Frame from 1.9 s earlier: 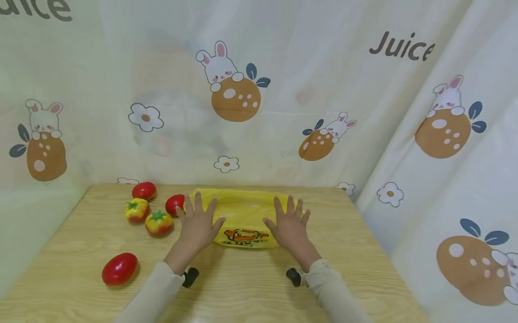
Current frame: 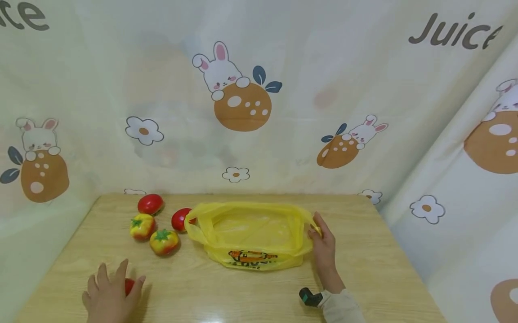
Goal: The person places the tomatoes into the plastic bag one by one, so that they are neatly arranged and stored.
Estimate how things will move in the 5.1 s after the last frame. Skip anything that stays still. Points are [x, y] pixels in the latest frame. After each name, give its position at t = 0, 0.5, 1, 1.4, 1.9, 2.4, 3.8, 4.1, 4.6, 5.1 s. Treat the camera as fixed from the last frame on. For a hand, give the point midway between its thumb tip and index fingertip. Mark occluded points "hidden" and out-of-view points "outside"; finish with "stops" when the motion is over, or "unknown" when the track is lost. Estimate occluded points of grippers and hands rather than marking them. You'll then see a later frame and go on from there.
red and yellow tomato: [125, 289] [125, 286] [139, 276] [136, 276] [139, 274] [141, 273] [146, 241] [143, 238] [145, 235] [144, 229]
left hand: [149, 267] [139, 276] [152, 262] [152, 264] [155, 264] [158, 262] [158, 235] [155, 233] [156, 234] [155, 226]

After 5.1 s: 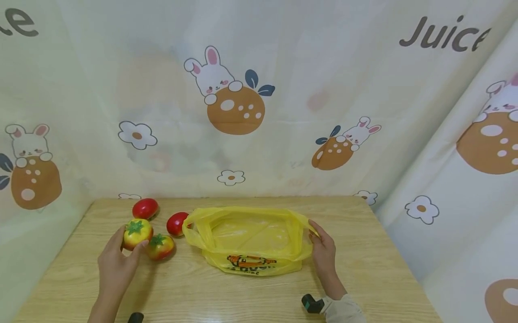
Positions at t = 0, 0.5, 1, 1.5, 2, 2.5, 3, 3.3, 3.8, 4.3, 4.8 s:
red and yellow tomato: [138, 234] [149, 221] [158, 214] [167, 212] [179, 210] [196, 211] [208, 210] [215, 211] [221, 217] [223, 220] [225, 222]
left hand: [149, 232] [159, 220] [168, 213] [178, 210] [188, 208] [205, 207] [218, 207] [225, 208] [232, 214] [234, 216] [237, 220]
right hand: [319, 226] [318, 226] [317, 227] [317, 227] [315, 228] [312, 229] [312, 230] stops

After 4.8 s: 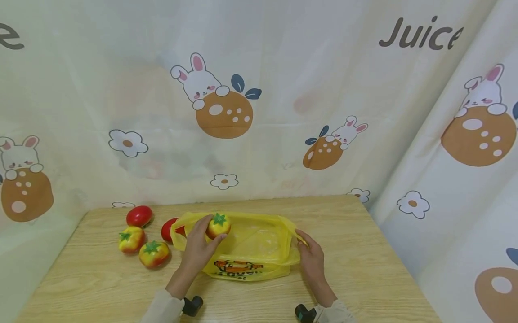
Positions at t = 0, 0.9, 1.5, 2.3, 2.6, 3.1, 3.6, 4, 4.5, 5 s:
left hand: [230, 223] [230, 218] [230, 219] [229, 222] [229, 223] [227, 225] [194, 237] [181, 240] [176, 245] [170, 244]

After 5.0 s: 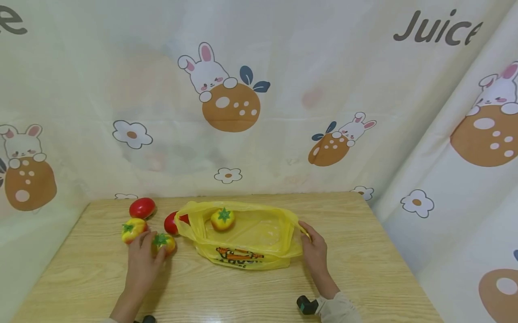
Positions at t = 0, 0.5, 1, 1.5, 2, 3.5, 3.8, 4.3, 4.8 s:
red and yellow tomato: [163, 245] [161, 248] [160, 247] [160, 244] [159, 238] [166, 204] [180, 201] [204, 204] [224, 207]
left hand: [173, 237] [172, 240] [172, 239] [170, 237] [170, 231] [176, 200] [191, 198] [214, 199] [234, 201]

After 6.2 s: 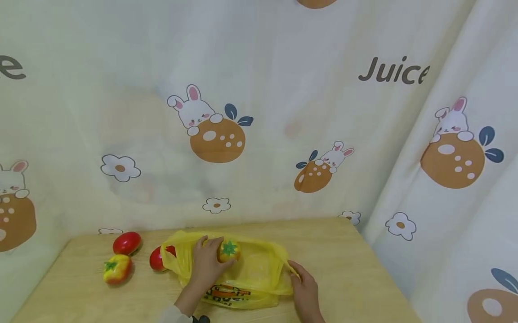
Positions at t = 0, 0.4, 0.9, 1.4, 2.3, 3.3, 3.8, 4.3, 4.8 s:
red and yellow tomato: [228, 251] [232, 253] [233, 257] [234, 261] stops
left hand: [239, 246] [241, 248] [242, 252] [241, 253] [135, 259] [136, 257] [138, 261] [138, 262] [143, 259]

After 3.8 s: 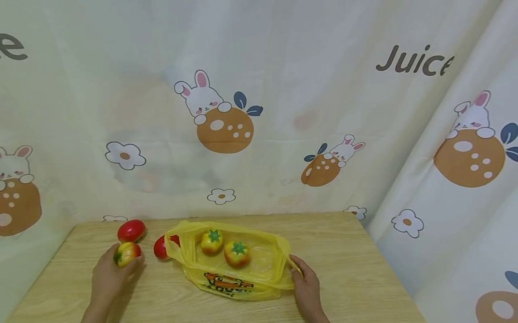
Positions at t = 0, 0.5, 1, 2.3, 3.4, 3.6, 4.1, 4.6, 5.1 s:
red and yellow tomato: [127, 255] [129, 254] [132, 254] [147, 230] [180, 217] [181, 215] [205, 215] [229, 225] [241, 234]
left hand: [142, 249] [142, 250] [147, 247] [161, 225] [197, 215] [198, 211] [222, 213] [244, 223] [256, 232]

